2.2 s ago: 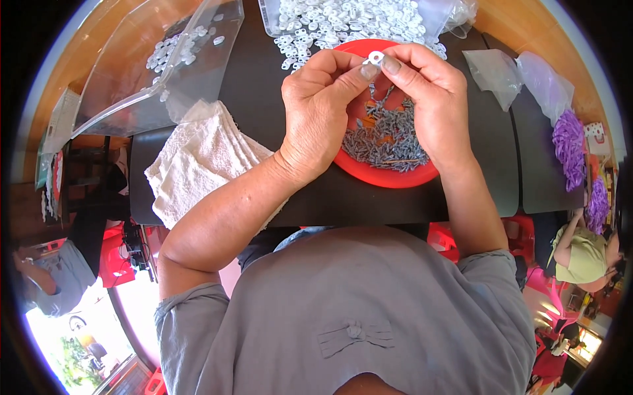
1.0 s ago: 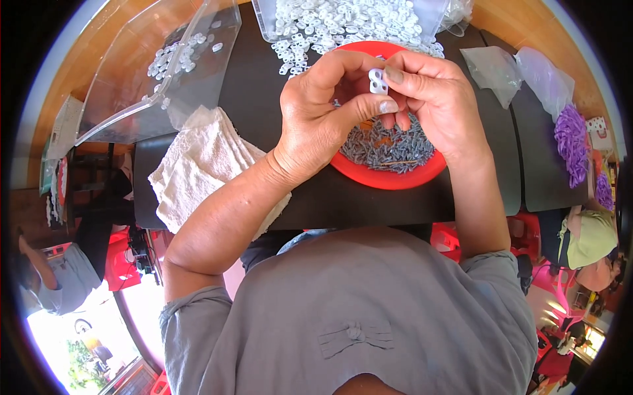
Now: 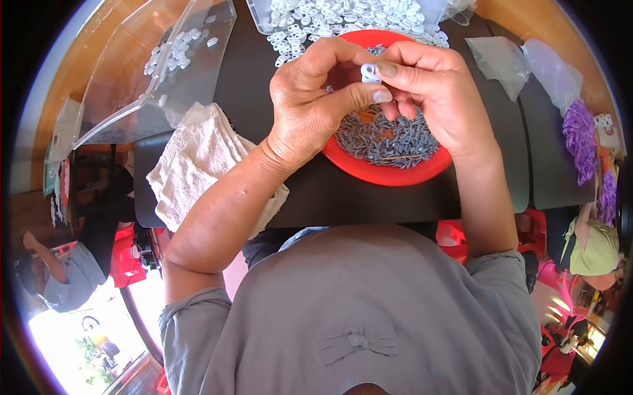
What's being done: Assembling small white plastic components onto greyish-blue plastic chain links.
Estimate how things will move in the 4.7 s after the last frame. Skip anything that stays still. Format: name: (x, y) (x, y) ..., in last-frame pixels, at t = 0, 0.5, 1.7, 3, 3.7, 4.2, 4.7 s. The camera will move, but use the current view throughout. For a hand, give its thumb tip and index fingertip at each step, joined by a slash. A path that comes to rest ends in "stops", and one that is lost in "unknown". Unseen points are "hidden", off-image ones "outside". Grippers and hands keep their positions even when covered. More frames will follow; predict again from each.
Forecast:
left hand: (383, 89)/(374, 69) (379, 97)/(368, 80) (377, 92)/(366, 75) (301, 45)/(292, 31) (323, 34)/(321, 25) (304, 32)/(310, 35) (343, 53)/(356, 43)
right hand: (382, 63)/(375, 79) (380, 69)/(376, 89) (378, 64)/(374, 77) (378, 88)/(375, 81) (380, 90)/(373, 81) (379, 85)/(373, 79) (373, 65)/(366, 51)

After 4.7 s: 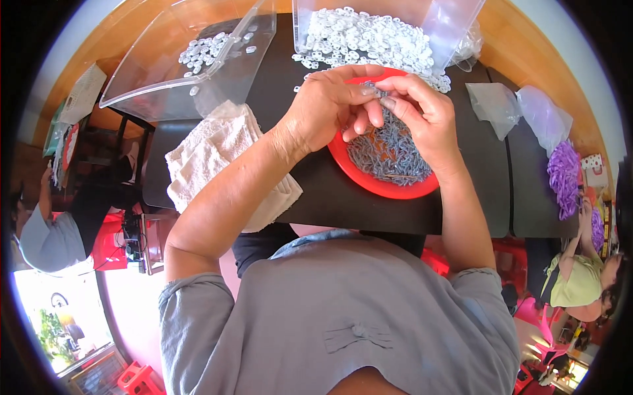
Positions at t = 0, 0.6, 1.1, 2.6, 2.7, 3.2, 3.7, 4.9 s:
left hand: (368, 84)/(377, 78) (380, 99)/(377, 106) (377, 96)/(377, 107) (370, 107)/(369, 107) (371, 107)/(369, 107) (370, 101)/(371, 102) stops
right hand: (389, 98)/(385, 86) (392, 92)/(388, 100) (390, 97)/(385, 98) (394, 131)/(395, 125) (396, 127)/(396, 121) (391, 113)/(390, 112) (397, 121)/(393, 114) (392, 100)/(385, 101)

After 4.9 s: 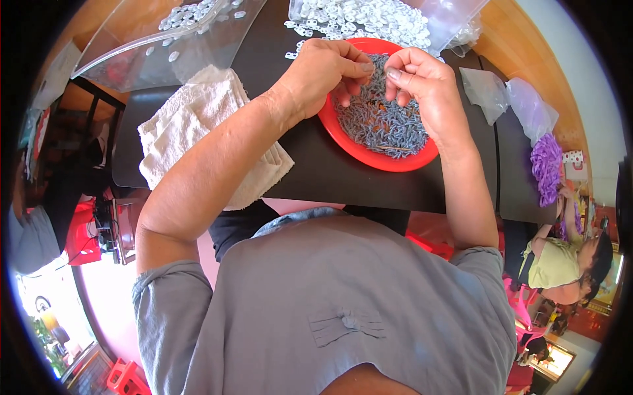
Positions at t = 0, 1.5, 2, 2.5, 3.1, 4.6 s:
small white plastic component: hidden (379, 69) (379, 69) (375, 66) (371, 62) (377, 89)
left hand: (371, 67)/(369, 69) (377, 71)/(378, 73) (377, 72)/(377, 73) (377, 67)/(375, 72) (371, 63)/(370, 68) (375, 90)/(369, 93)
right hand: (393, 73)/(386, 73) (393, 76)/(385, 60) (393, 75)/(387, 61) (391, 72)/(381, 58) (388, 71)/(387, 63) (362, 27)/(367, 25)

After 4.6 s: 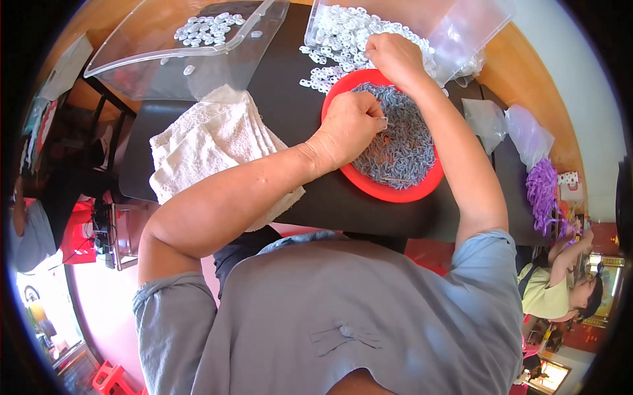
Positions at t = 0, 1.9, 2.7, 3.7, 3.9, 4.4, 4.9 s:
small white plastic component: (384, 120) (370, 74) (382, 89) hidden hidden (383, 91) (390, 105)
small white plastic component: hidden (391, 84) (398, 89) (395, 91) (395, 92) (390, 93) (397, 102)
left hand: (381, 122)/(375, 124) (365, 73)/(369, 77) (383, 91)/(379, 97) (375, 97)/(372, 102) (376, 98)/(372, 103) (376, 99)/(372, 103) (401, 116)/(400, 93)
right hand: (371, 55)/(375, 54) (395, 87)/(384, 88) (405, 91)/(395, 91) (402, 95)/(394, 97) (403, 94)/(395, 97) (398, 94)/(389, 98) (409, 98)/(394, 101)

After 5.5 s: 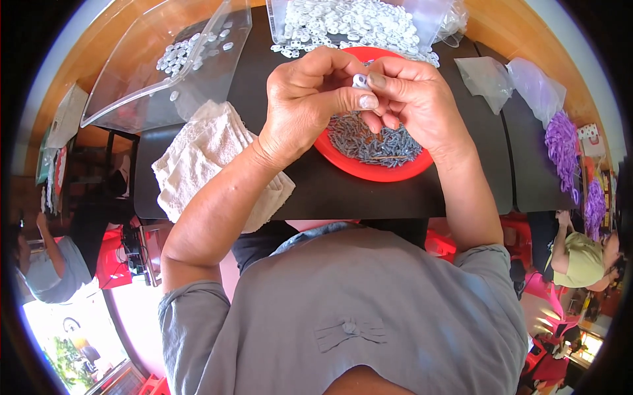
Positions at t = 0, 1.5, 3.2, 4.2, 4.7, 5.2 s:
left hand: (371, 96)/(366, 77) (282, 81)/(273, 74) (354, 73)/(351, 65) (346, 69)/(348, 74) (353, 75)/(350, 81) (352, 77)/(351, 82)
right hand: (375, 73)/(360, 85) (381, 88)/(377, 83) (369, 68)/(363, 73) (372, 70)/(359, 60) stops

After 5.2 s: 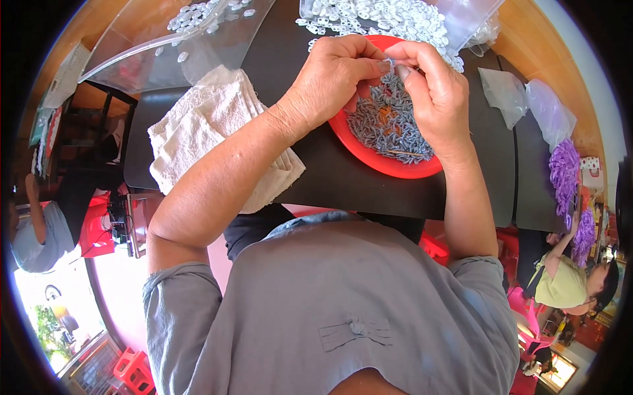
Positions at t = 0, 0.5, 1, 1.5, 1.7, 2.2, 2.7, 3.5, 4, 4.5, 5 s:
small white plastic component: (389, 63) (385, 60) (381, 57) (379, 59) hidden hidden hidden hidden hidden hidden (373, 59)
left hand: (384, 65)/(381, 69) (378, 67)/(378, 68) (378, 65)/(375, 72) (378, 67)/(373, 74) (377, 67)/(373, 76) (372, 66)/(367, 72) (376, 65)/(374, 71) (378, 68)/(374, 73) (372, 71)/(370, 75) (376, 70)/(372, 74) (372, 61)/(370, 68)
right hand: (404, 66)/(394, 51) (400, 71)/(383, 59) (398, 65)/(387, 45) (397, 67)/(394, 60) (397, 71)/(391, 64) (387, 72)/(384, 67) (393, 66)/(388, 62) (400, 72)/(392, 64) (398, 77)/(388, 68) (394, 75)/(386, 69) (379, 167)/(355, 151)

